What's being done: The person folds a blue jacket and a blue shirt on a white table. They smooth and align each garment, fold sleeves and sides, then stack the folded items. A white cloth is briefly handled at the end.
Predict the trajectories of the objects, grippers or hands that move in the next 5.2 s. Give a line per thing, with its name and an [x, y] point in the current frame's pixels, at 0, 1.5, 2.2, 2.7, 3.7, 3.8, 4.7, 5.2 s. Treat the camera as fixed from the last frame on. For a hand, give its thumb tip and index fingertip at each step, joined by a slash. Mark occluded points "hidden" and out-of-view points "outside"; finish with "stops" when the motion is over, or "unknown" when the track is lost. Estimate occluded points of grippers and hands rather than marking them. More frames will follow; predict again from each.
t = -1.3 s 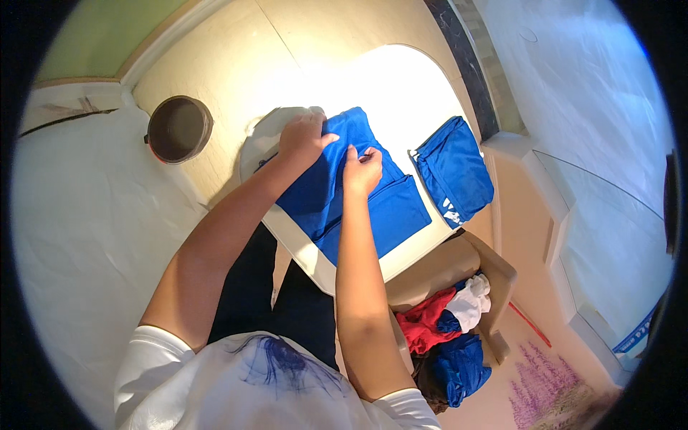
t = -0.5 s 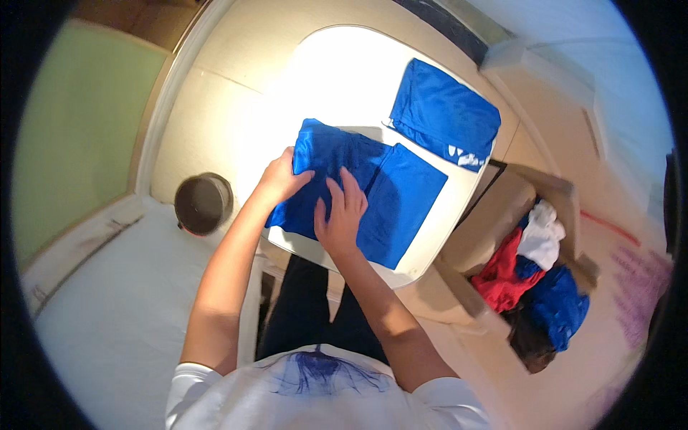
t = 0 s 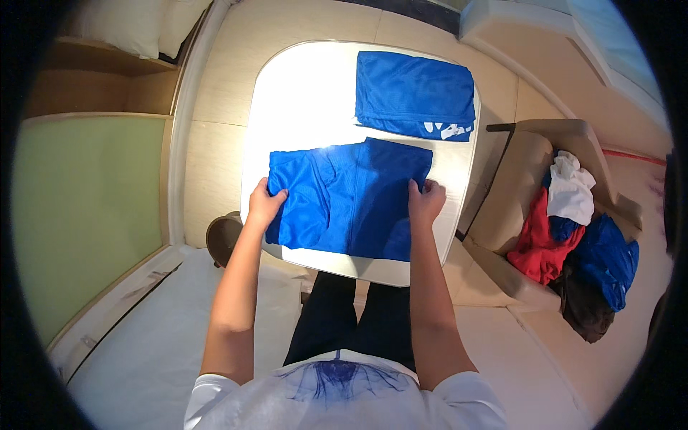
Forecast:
blue sports garment: [349, 200] [312, 176] [341, 203] [340, 196] [340, 188] [340, 187] [341, 177] [336, 180]
left hand: [287, 189]/[278, 185] [286, 247]/[281, 245] [324, 264]/[321, 258] [300, 211]/[297, 199] [295, 204]/[296, 199] [294, 201]/[294, 198] [294, 204]/[296, 198] [295, 217]/[298, 213]
right hand: [412, 181]/[429, 181] [311, 253]/[306, 238] [340, 274]/[332, 251] [332, 245]/[324, 235] [335, 224]/[327, 216] [334, 226]/[324, 218] [307, 196]/[311, 196] [306, 179]/[305, 167]

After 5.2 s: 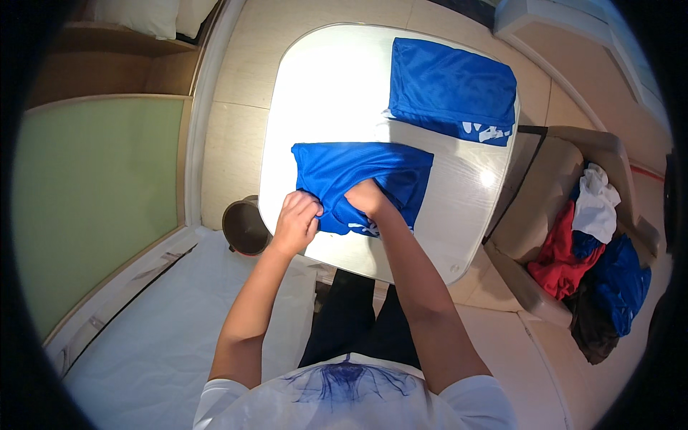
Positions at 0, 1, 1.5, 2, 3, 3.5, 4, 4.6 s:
left hand: [316, 215]/[319, 211] [336, 189]/[343, 175] [351, 183]/[352, 174] [359, 191]/[351, 185] [312, 201]/[313, 194] [315, 198]/[310, 189] [312, 207]/[309, 201] [322, 202]/[319, 196]
right hand: [330, 174]/[329, 161] [392, 235]/[401, 212] [383, 214]/[387, 198] [355, 209]/[351, 192] [336, 214]/[334, 202] [337, 185]/[339, 186] [334, 192]/[334, 185] [401, 192]/[407, 177]

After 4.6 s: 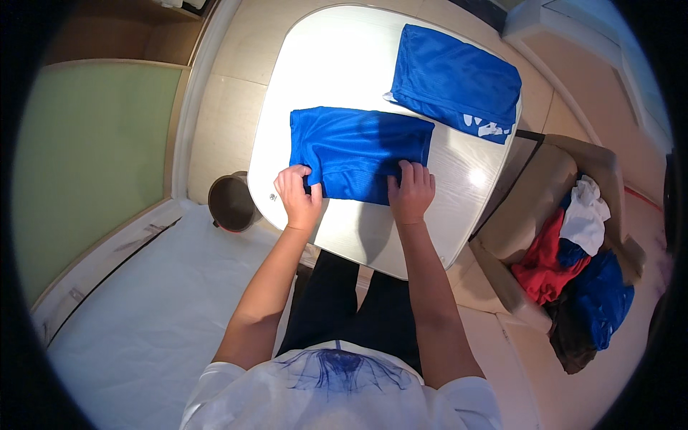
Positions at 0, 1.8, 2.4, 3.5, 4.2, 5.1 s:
blue sports garment: [360, 154] [362, 157] [361, 156] [362, 162] [364, 166] [363, 168]
left hand: [314, 180]/[310, 173] [308, 178]/[308, 168] [301, 177]/[307, 170] [311, 200]/[310, 194] [318, 195]/[313, 192] [340, 201]/[334, 189]
right hand: [394, 177]/[402, 162] [400, 192]/[405, 182] [395, 190]/[404, 176] [413, 185]/[416, 180] [429, 202]/[429, 190] [417, 211]/[433, 197]

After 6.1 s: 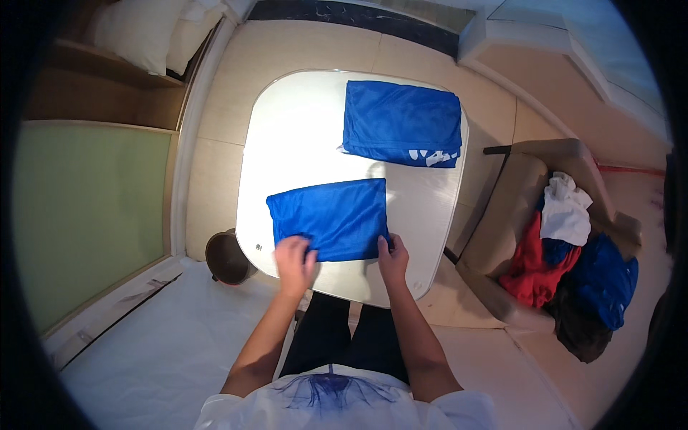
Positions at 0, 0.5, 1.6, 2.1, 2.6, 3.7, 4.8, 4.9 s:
left hand: [318, 252]/[309, 241] [377, 244]/[379, 234] [370, 248]/[374, 236] [364, 254]/[363, 241] [318, 257]/[317, 252] [297, 223]/[291, 220] [296, 251]/[294, 244] [298, 256]/[296, 251]
right hand: [380, 238]/[384, 236] [378, 249]/[385, 238] [389, 243]/[390, 236] [383, 245]/[387, 247] [370, 245]/[384, 238] [368, 215]/[377, 206] [379, 246]/[383, 234] [380, 245]/[383, 235]

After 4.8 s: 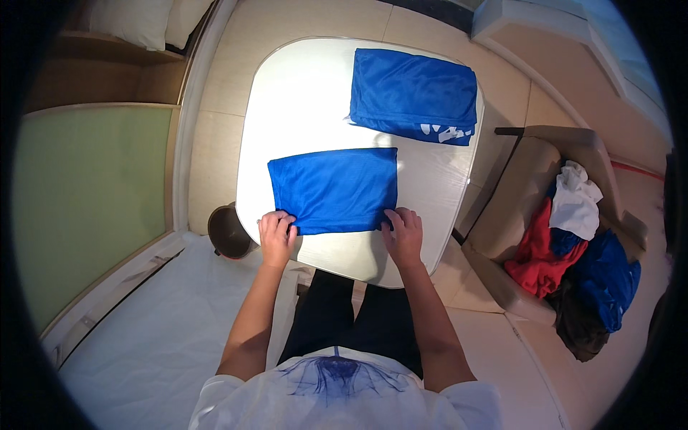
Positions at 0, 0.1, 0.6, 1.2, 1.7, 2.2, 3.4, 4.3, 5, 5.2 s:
blue sports garment: [335, 190] [335, 190] [335, 196] [335, 195] [335, 195] [336, 196] [329, 203] [409, 99] [412, 90] [412, 90]
left hand: [297, 227]/[295, 221] [299, 233]/[297, 228] [301, 235]/[295, 231] [293, 223]/[287, 221] [291, 236]/[295, 227] [291, 235]/[292, 231] [289, 205]/[265, 192] [362, 88]/[342, 76] [419, 102]/[413, 73] [422, 109]/[417, 81]
right hand: [385, 225]/[389, 212] [386, 223]/[389, 214] [388, 229]/[391, 225] [384, 217]/[392, 214] [383, 218]/[385, 211] [388, 219]/[389, 209] [377, 190]/[395, 168] [470, 117]/[473, 107] [435, 111]/[446, 86] [444, 123]/[451, 99]

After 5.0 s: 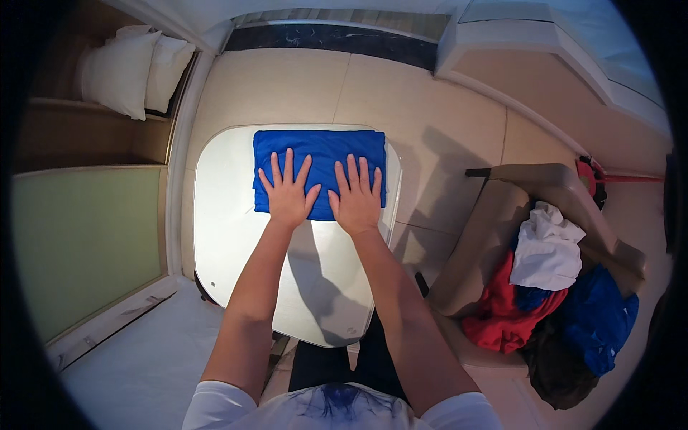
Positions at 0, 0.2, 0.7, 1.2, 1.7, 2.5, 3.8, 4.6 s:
white cloth bundled with blue clothing: [547, 247] [547, 247] [547, 247] [547, 247] [546, 247] [547, 279] [402, 366] [254, 287]
left hand: [318, 185]/[308, 157] [318, 192]/[309, 165] [346, 331]/[350, 318] [374, 343]/[371, 340] [478, 351]/[474, 346] [532, 331]/[526, 325] [261, 403]/[282, 386] [222, 340]/[206, 322]
right hand: [332, 193]/[340, 164] [342, 204]/[347, 178] [352, 320]/[355, 302] [485, 318]/[501, 323] [544, 281]/[547, 288] [505, 353]/[507, 343] outside [277, 335]/[282, 331]

